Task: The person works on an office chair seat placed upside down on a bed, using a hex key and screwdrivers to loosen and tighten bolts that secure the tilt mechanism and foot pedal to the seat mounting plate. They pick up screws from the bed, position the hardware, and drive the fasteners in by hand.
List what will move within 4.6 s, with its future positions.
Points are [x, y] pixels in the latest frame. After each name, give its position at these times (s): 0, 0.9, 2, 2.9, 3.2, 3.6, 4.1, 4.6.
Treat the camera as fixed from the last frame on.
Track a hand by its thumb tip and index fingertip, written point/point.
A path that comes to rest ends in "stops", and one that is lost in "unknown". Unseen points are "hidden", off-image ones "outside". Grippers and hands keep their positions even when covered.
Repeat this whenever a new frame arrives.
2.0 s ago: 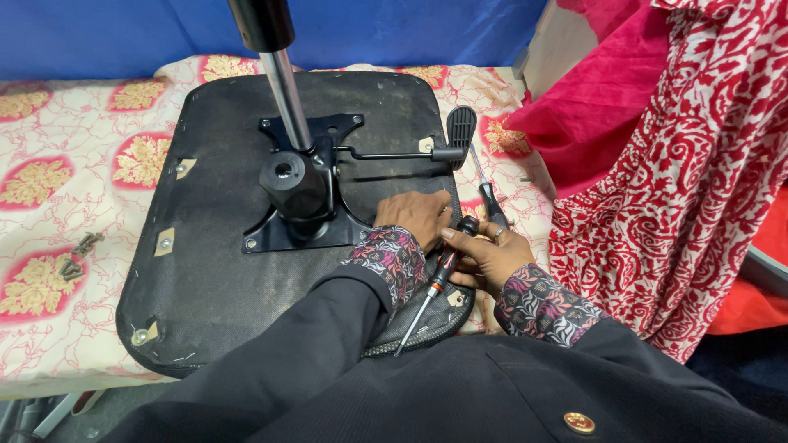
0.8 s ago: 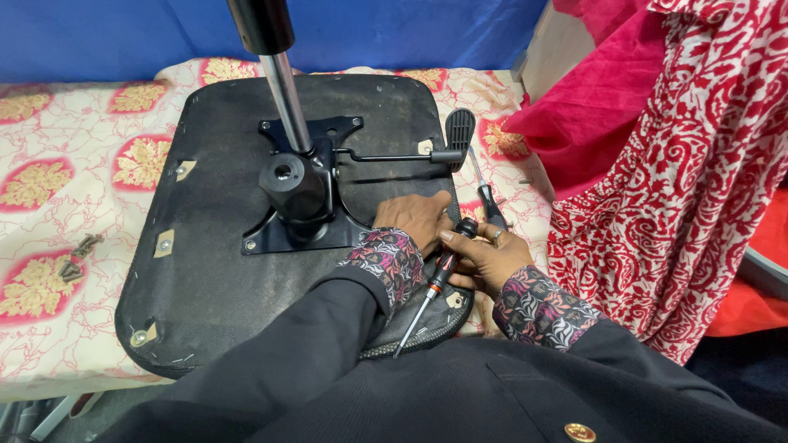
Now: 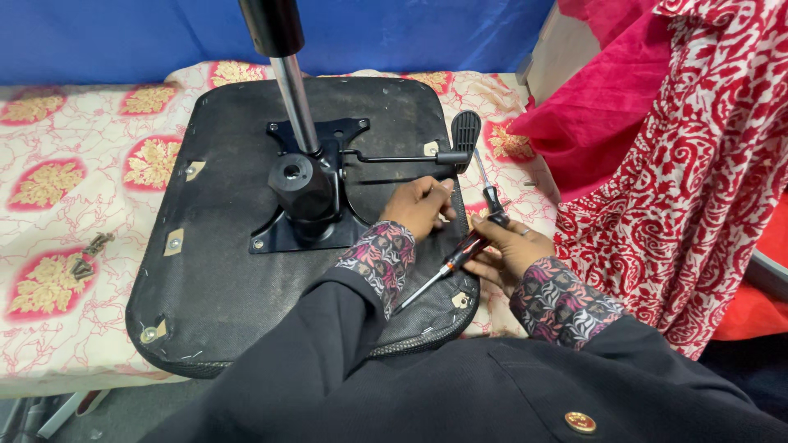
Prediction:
red and black handled screwdriver: [453, 262] [457, 238] [446, 207] [445, 209] [446, 210] [445, 212] [482, 258] [569, 223]
small metal bolt: hidden [465, 210] hidden [528, 211] [520, 213] hidden hidden hidden
left hand: [451, 186]/[449, 207] [456, 196]/[463, 221] [457, 216]/[437, 207] [457, 216]/[438, 208] [457, 217]/[438, 208] [460, 221]/[442, 209] [481, 276]/[478, 249] [476, 271]/[449, 217]
right hand: [480, 223]/[481, 224] [463, 221]/[461, 205] [512, 225]/[515, 224] [532, 214]/[536, 212] [523, 218]/[529, 219] [493, 223]/[495, 226] [504, 232]/[499, 252] [587, 191]/[579, 220]

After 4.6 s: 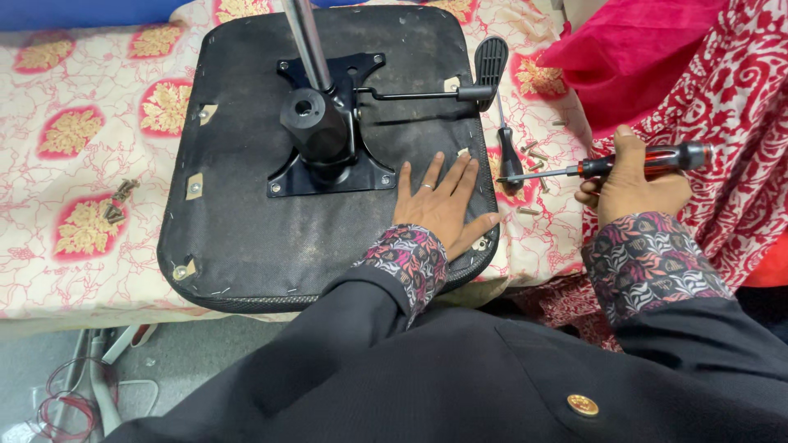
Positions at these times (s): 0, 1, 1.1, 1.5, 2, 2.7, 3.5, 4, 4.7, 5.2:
red and black handled screwdriver: [601, 166] [545, 59] [523, 60] [492, 76] [491, 74] [492, 38] [471, 26] stops
left hand: [497, 218]/[470, 162] [500, 147]/[477, 86] [502, 134]/[479, 78] [497, 125]/[474, 100] [487, 104]/[470, 107] [496, 125]/[464, 96] [470, 169]/[452, 100] stops
right hand: [624, 130]/[612, 163] [548, 48]/[597, 29] [518, 64]/[562, 37] [481, 90]/[513, 58] [483, 87]/[511, 57] [487, 43]/[513, 5] outside outside outside outside

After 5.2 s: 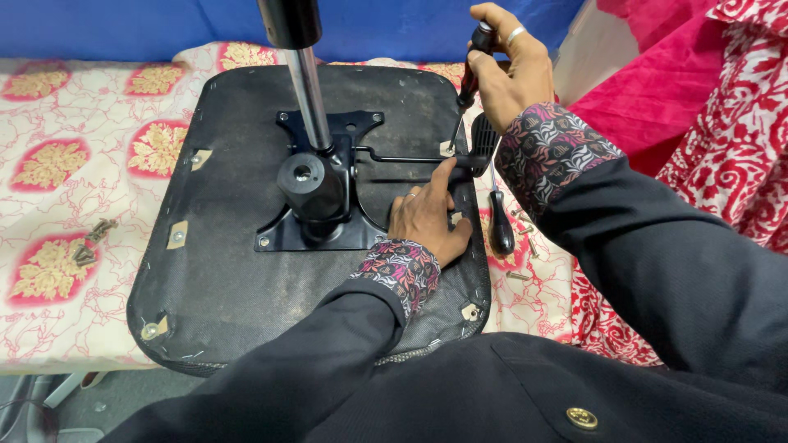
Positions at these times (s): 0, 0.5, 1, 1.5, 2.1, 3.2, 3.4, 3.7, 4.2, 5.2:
right hand: [473, 56]/[476, 11] [478, 55]/[481, 10] [476, 65]/[479, 20] [486, 62]/[489, 15] [482, 68]/[485, 21] [480, 74]/[489, 29] [469, 72]/[483, 37] [486, 72]/[498, 22] [473, 76]/[476, 28] [486, 94]/[481, 37]

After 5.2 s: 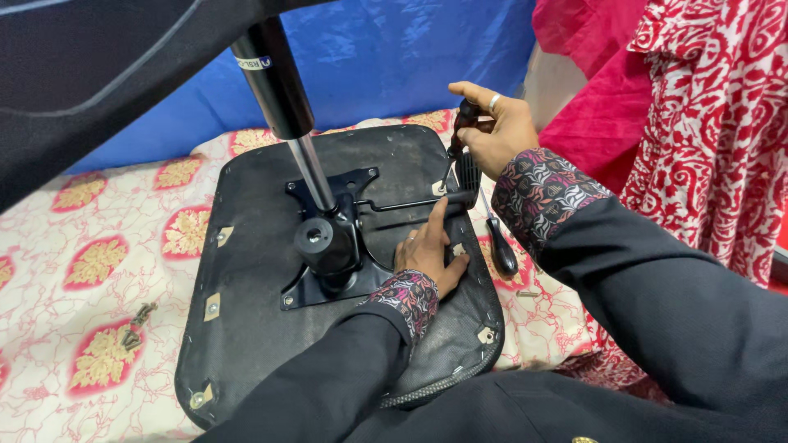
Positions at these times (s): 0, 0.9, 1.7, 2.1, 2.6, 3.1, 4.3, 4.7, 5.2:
red and black handled screwdriver: [457, 143] [445, 147] [442, 140] [440, 134] [438, 139] [450, 140] [445, 141] [450, 138] [453, 133]
left hand: [463, 261]/[439, 195] [453, 203]/[436, 186] [444, 169]/[443, 162] [442, 171]/[437, 171] [438, 171]/[437, 170] [444, 176]/[442, 171] [445, 181]/[440, 174] [447, 166]/[443, 162] [446, 170]/[443, 163]
right hand: [464, 134]/[450, 88] [440, 130]/[432, 88] [438, 116]/[450, 70] [428, 149]/[439, 136] [436, 161]/[447, 152] [440, 164]/[446, 148] [431, 139]/[445, 124] [445, 134]/[458, 101] [445, 132]/[458, 94]

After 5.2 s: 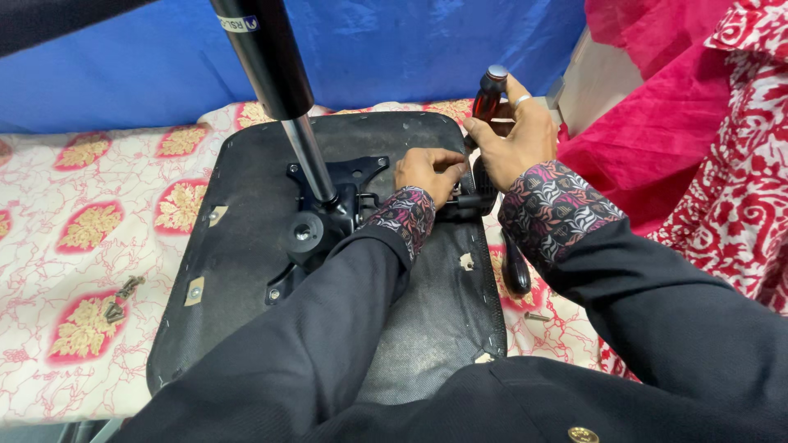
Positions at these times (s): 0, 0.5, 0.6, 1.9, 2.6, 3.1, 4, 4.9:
left hand: [465, 166]/[463, 158] [466, 166]/[461, 157] [468, 165]/[462, 158] [470, 167]/[467, 159] [466, 164]/[465, 158] [467, 165]/[465, 162] [466, 169]/[464, 163] [459, 191]/[459, 173]
right hand: [469, 124]/[488, 83] [465, 128]/[479, 92] [458, 122]/[476, 88] [458, 107]/[471, 70] [479, 106]/[486, 60] [473, 120]/[486, 62] [471, 112]/[479, 63] [462, 109]/[481, 64]

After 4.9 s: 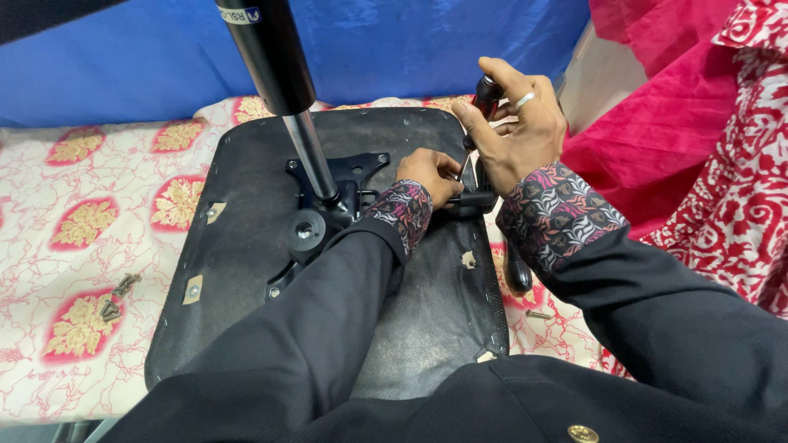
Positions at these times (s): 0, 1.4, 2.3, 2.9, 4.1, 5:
left hand: [459, 188]/[458, 170] [458, 193]/[453, 181] stops
right hand: [465, 105]/[485, 60] [473, 103]/[481, 60] [453, 106]/[466, 67] [461, 109]/[471, 66] [467, 108]/[487, 61] [452, 117]/[463, 74]

